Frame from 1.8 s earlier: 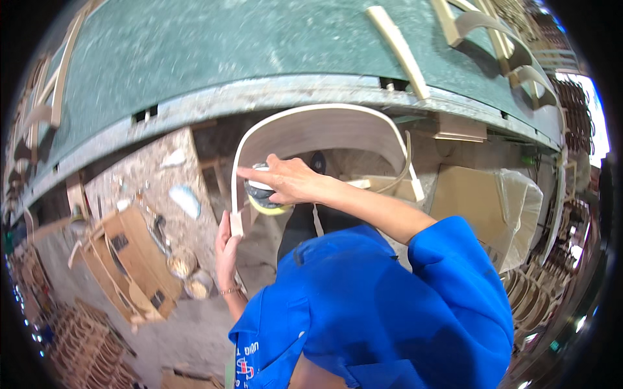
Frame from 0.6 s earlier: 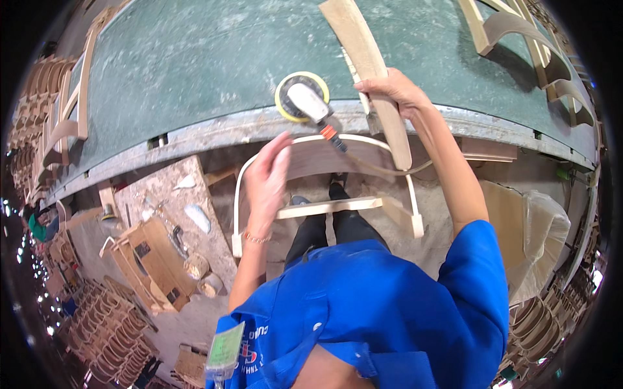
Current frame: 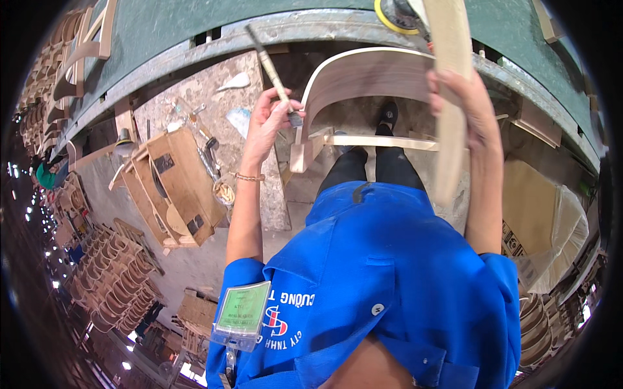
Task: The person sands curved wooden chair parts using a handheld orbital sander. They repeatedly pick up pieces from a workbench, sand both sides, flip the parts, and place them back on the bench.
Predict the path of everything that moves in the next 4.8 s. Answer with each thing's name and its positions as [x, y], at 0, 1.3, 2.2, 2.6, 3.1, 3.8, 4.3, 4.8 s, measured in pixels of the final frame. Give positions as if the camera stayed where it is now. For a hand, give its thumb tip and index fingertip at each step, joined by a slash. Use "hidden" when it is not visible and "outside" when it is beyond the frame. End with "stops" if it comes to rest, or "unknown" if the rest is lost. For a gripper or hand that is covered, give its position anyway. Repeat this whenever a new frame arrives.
long curved wooden sanding stick: [452, 88] [429, 130] [324, 119] [376, 109] [358, 92] [330, 112] [517, 174] [520, 131]
thin scraper with taped handle: [273, 74] [288, 93] [286, 95] [287, 94] [284, 97] [276, 114] [453, 99] [418, 37]
left hand: [286, 97]/[289, 88] [292, 124]/[296, 115] [292, 126]/[296, 115] [293, 127]/[296, 115] [282, 129]/[285, 118] [291, 130]/[289, 115] [457, 127]/[456, 118] [428, 68]/[421, 58]
right hand: [432, 64]/[429, 52] [424, 141]/[432, 97] [332, 136]/[314, 70] [339, 112]/[318, 64] [344, 107]/[340, 33] [329, 149]/[346, 113] [501, 173]/[511, 173] [504, 137]/[514, 135]

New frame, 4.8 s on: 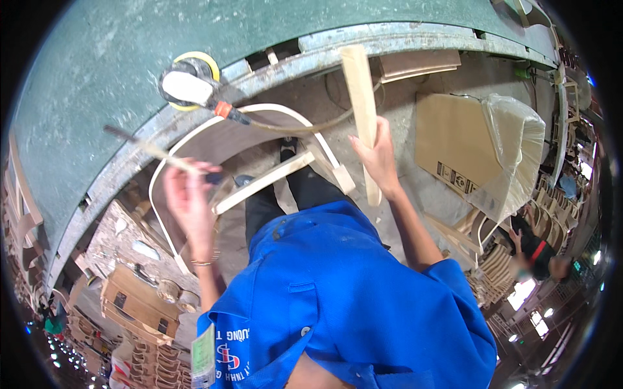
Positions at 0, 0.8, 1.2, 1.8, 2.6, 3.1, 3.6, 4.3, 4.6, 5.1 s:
orbital sander with yellow pad: [190, 83] [190, 83] [190, 83] [232, 103] [248, 56] outside stops
wooden chair frame with curved backrest: [224, 139] [210, 146] [214, 142] [223, 128] [222, 125] [224, 129] [223, 131] [552, 363] hidden hidden
long curved wooden sanding stick: [365, 119] outside stops
thin scraper with taped handle: [164, 156] [109, 125] stops
left hand: [199, 161]/[193, 150] [173, 250]/[170, 244] [170, 252]/[169, 246] [167, 255]/[170, 247] [167, 240]/[164, 237] [179, 222]/[181, 223] [175, 229]/[187, 228] outside unknown
right hand: [353, 133]/[370, 117] [331, 169]/[338, 159] [276, 92]/[284, 71] [229, 104]/[211, 69] [256, 72]/[242, 22] [316, 144]/[335, 110] [325, 162]/[320, 152] outside/[472, 372] outside unknown

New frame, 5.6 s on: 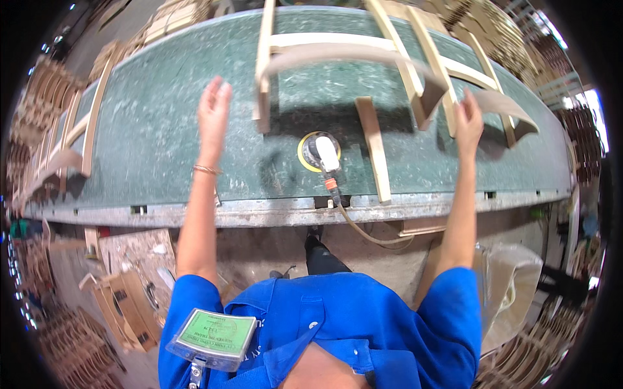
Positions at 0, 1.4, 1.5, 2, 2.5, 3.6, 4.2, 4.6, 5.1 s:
orbital sander with yellow pad: [320, 153] [319, 150] [317, 150] [240, 153] [237, 147] [159, 147] [65, 197] [70, 232] [71, 222]
wooden chair frame with curved backrest: [64, 159] [64, 159] [64, 159] [64, 159] [59, 162] [41, 194] [48, 203] stops
long curved wooden sanding stick: [375, 148] [146, 197] [139, 199] [80, 236] stops
thin scraper with taped handle: [217, 197] [202, 168] [184, 169] [161, 189] stops
left hand: [228, 93]/[225, 84] [213, 180]/[183, 171] [198, 184]/[175, 173] [120, 178]/[110, 178] [80, 156]/[81, 161] [35, 209]/[47, 170] [42, 220]/[54, 178] [54, 220]/[67, 179] [45, 218]/[57, 178]
right hand: [452, 104]/[458, 89] [332, 157]/[333, 125] [332, 157]/[331, 126] [261, 163]/[260, 132] [253, 159]/[264, 133] [184, 151]/[180, 113] [100, 196]/[65, 188] [111, 236]/[72, 234] [108, 224]/[72, 225]

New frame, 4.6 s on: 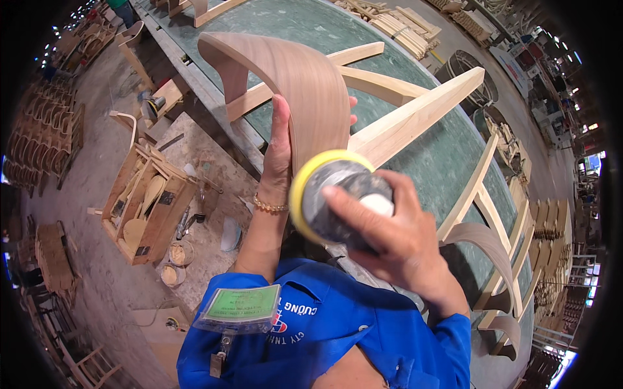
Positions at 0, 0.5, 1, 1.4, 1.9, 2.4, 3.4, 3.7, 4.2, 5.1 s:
orbital sander with yellow pad: [339, 199] [334, 178] [396, 126] [295, 203] [299, 171] [383, 145] [458, 37] [299, 94] [364, 65] [427, 56]
wooden chair frame with curved backrest: [304, 83] [297, 65] [287, 53] [287, 51] [283, 50] [285, 50] [285, 65] [212, 54] [280, 61] [302, 67]
left hand: [263, 93]/[332, 88] [250, 66]/[325, 66] [233, 48]/[304, 46] [231, 45]/[306, 44] [231, 39]/[307, 41] [236, 47]/[313, 50] [253, 70]/[323, 64] [262, 82]/[298, 62] [251, 68]/[325, 54] [255, 69]/[325, 59]
right hand: [363, 256]/[331, 200] [353, 227]/[343, 189] [394, 153]/[411, 106] [318, 253]/[282, 244] [325, 226]/[289, 203] [388, 184]/[401, 136] [456, 72]/[516, 56] [323, 148]/[295, 89] [365, 105]/[367, 40] [412, 94]/[462, 44]

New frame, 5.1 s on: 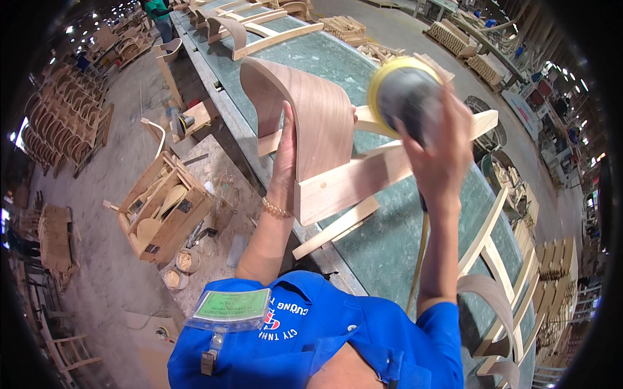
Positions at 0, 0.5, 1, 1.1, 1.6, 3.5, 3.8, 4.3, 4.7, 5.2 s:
orbital sander with yellow pad: [409, 97] [406, 270] [399, 268] [399, 268] [399, 268] [329, 144] [364, 136] [363, 60] [341, 36] [348, 49]
wooden chair frame with curved backrest: [311, 105] [317, 100] [377, 141] [371, 149] [379, 110] [348, 124] [315, 132] [331, 152] [340, 147] [341, 153]
left hand: [280, 104]/[335, 101] [308, 114]/[355, 112] [317, 138]/[357, 136] [285, 137]/[318, 128] [279, 88]/[293, 83] [333, 198]/[335, 191] [339, 190]/[333, 189] [343, 185]/[335, 186] stops
right hand: [402, 131]/[436, 84] [410, 275]/[430, 259] [416, 246]/[415, 242] [411, 244]/[413, 240] [396, 244]/[394, 241] [326, 202]/[311, 146] [363, 181]/[368, 130] [365, 115]/[363, 60] [346, 59]/[340, 5] [345, 80]/[337, 24]

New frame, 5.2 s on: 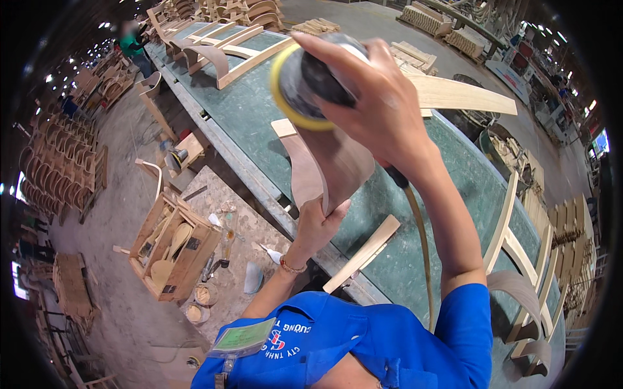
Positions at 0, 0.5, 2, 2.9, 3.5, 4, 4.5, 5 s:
orbital sander with yellow pad: [316, 80] [299, 75] [311, 93] [440, 256] [444, 297] [444, 345] hidden hidden
wooden chair frame with curved backrest: [336, 170] [336, 173] [349, 181] [345, 143] [547, 199] hidden hidden outside
left hand: [347, 202]/[339, 207] [349, 206]/[343, 207] [358, 215]/[353, 215] [305, 93]/[352, 85] unknown
right hand: [325, 100]/[304, 44] [299, 87]/[270, 34] [330, 108]/[299, 49] [439, 261]/[460, 239] [398, 237]/[378, 231] [430, 387]/[433, 361] outside outside

